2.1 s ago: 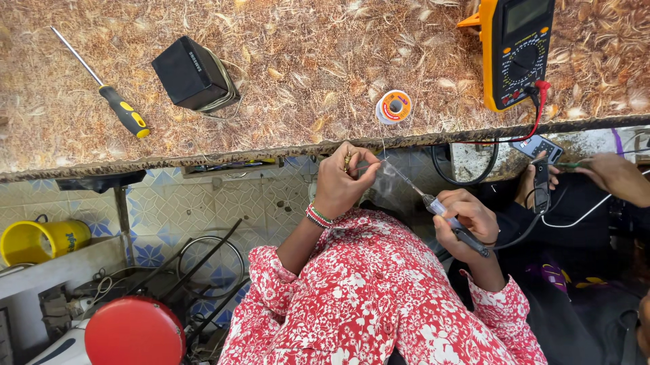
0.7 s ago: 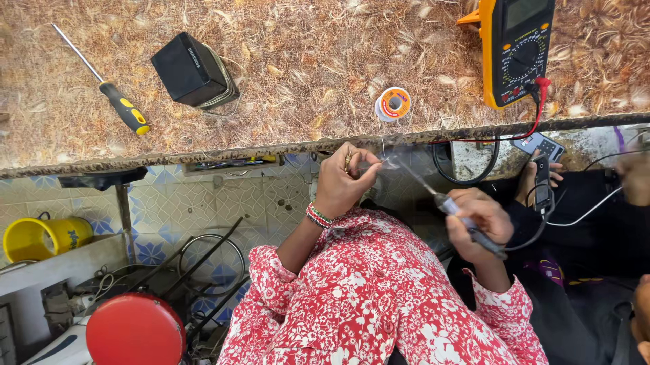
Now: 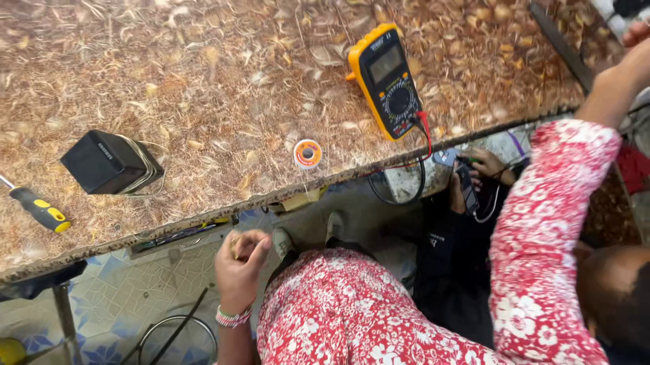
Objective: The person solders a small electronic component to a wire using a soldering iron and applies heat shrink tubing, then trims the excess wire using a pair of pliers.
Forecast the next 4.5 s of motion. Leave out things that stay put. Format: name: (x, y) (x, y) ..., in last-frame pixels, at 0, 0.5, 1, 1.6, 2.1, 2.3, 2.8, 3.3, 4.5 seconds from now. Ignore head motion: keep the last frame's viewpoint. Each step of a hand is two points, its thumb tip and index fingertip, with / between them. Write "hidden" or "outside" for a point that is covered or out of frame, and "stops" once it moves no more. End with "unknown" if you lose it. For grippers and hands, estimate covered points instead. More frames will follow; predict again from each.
green-handled cutting pliers: hidden hidden hidden hidden hidden hidden (235, 257) (314, 234) (307, 223)
small gold audio plug: (239, 246) hidden hidden outside (100, 361) outside (101, 324) (233, 226) (240, 213)
left hand: (269, 241)/(245, 254) (225, 271)/(216, 287) (155, 311)/(151, 332) (94, 346)/outside (116, 339)/(110, 359) (114, 348)/outside (129, 298)/(111, 327) (259, 217)/(240, 237) (261, 208)/(245, 225)

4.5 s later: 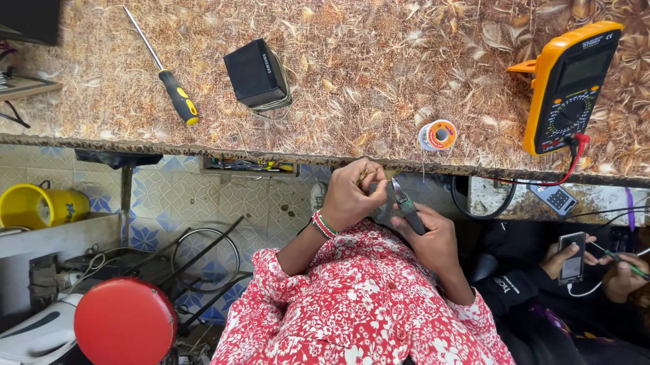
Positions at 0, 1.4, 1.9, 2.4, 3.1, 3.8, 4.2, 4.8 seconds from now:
green-handled cutting pliers: (408, 209) (409, 209) (417, 204) (428, 185) (433, 182) (406, 208) stops
left hand: (383, 180)/(364, 191) (388, 180)/(368, 187) (379, 172)/(354, 171) (386, 188)/(364, 180) (396, 186)/(368, 184) (388, 170)/(363, 178) (390, 174)/(366, 181) (395, 174)/(371, 180)
right hand: (392, 221)/(397, 223) (391, 215)/(398, 223) (396, 215)/(396, 211) (393, 193)/(400, 183) (404, 192)/(404, 188) (387, 217)/(389, 229) (390, 215)/(393, 229) (394, 212)/(399, 223)

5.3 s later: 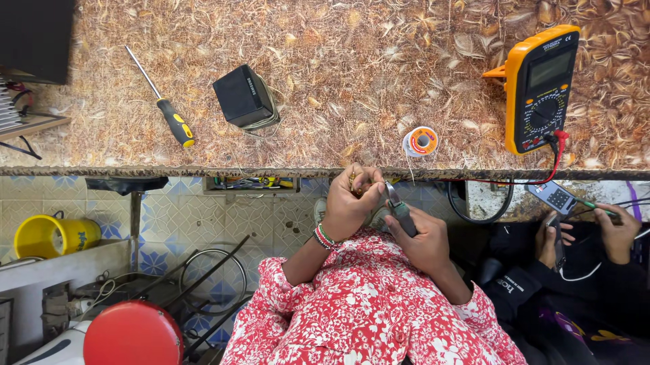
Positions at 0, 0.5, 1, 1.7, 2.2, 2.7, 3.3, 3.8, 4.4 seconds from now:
green-handled cutting pliers: (401, 213) (402, 214) (474, 132) (465, 134) stops
small gold audio plug: (352, 180) (354, 182) (359, 184) (365, 183) (369, 182) (358, 187) hidden hidden hidden
left hand: (387, 183)/(361, 190) (385, 183)/(361, 190) (386, 190)/(363, 191) (355, 174)/(361, 173) (376, 191)/(378, 188) (350, 175)/(357, 181) (378, 186)/(387, 172) (387, 193)/(391, 176) (370, 179)/(382, 180)
right hand: (387, 215)/(393, 223) (388, 218)/(393, 231) (462, 152)/(475, 145) (375, 202)/(377, 193) (386, 196)/(380, 199) (399, 195)/(390, 193) (402, 194)/(400, 185) (398, 193)/(397, 187) (408, 194)/(398, 192)

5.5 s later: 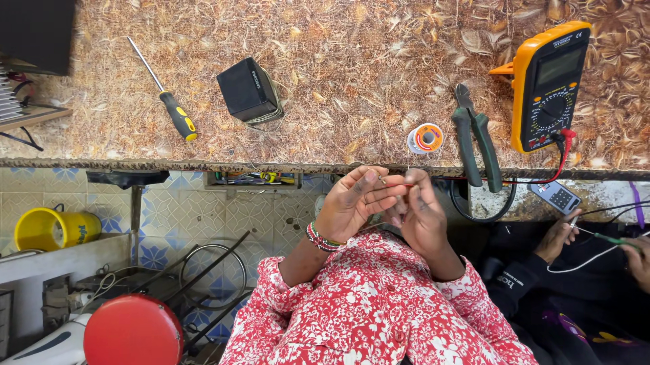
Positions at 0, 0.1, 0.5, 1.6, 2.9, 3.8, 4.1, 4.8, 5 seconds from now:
thin red wire: (400, 186) (400, 186) (400, 186) (405, 186) (415, 214) (409, 222) stops
left hand: (372, 174)/(386, 171) (373, 175)/(387, 172) (378, 177)/(391, 172) (377, 179)/(387, 164) (383, 184)/(394, 177) (371, 182)/(382, 175) (368, 180)/(380, 173) (372, 185)/(381, 175) (376, 187)/(383, 176)
right hand: (419, 188)/(413, 184) (419, 189)/(411, 184) (411, 195)/(412, 188) (420, 192)/(415, 184) (422, 196)/(424, 190) (410, 206)/(411, 201) stops

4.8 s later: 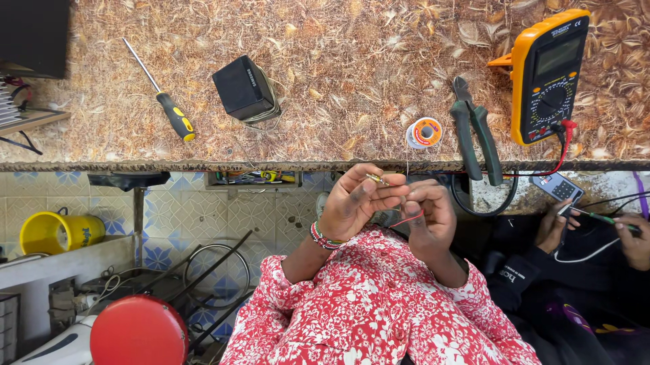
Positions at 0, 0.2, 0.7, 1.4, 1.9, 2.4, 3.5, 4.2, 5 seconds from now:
thin red wire: (409, 219) (410, 219) (414, 213) hidden hidden hidden (405, 218) (395, 217) (396, 222)
left hand: (371, 182)/(379, 173) (374, 184)/(382, 174) (378, 191)/(383, 179) (375, 192)/(385, 179) (383, 194)/(393, 180) (381, 188)/(391, 176) (373, 180)/(385, 166) (376, 176)/(387, 164) (370, 174)/(385, 166)
right hand: (412, 203)/(413, 198) (412, 203)/(413, 198) (402, 211)/(407, 181) (403, 214)/(393, 175) (394, 191)/(398, 185) (394, 192)/(405, 183) (400, 200)/(398, 189) (398, 195)/(397, 188) (401, 195)/(403, 189)

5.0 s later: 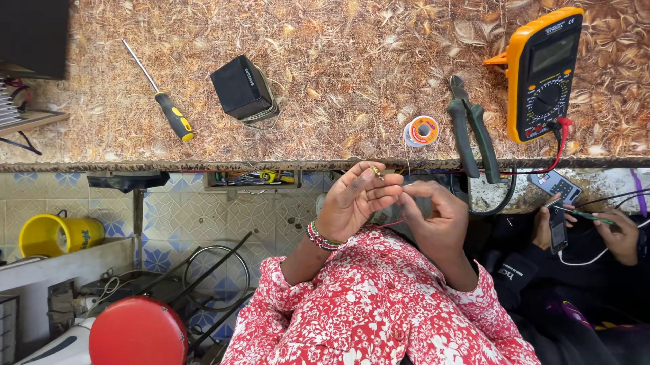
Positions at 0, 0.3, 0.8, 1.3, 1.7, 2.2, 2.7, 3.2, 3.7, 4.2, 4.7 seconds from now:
soldering iron: hidden hidden hidden hidden hidden hidden outside (616, 249) (459, 236) stops
small gold audio plug: (378, 173) (377, 174) (373, 175) (368, 176) (365, 179) (361, 187) (368, 180) (374, 174) stops
thin red wire: (395, 221) (395, 221) (399, 214) (399, 204) (399, 203) (393, 206) (400, 205) stops
left hand: (369, 174)/(384, 166) (371, 177)/(383, 168) (372, 181)/(381, 168) (369, 183)/(374, 173) (367, 187)/(372, 175) (363, 197)/(365, 183) (365, 188)/(371, 175) (374, 184)/(379, 170) (368, 183)/(373, 168) (369, 181)/(373, 167) (370, 181)/(377, 165)
right hand: (400, 194)/(402, 188) (400, 195)/(400, 188) (397, 193)/(399, 182) outside/(649, 121) outside (613, 206)/(613, 202) outside (647, 270)/(649, 243) (458, 246)/(468, 241) (456, 244)/(459, 241) (458, 244)/(458, 243)

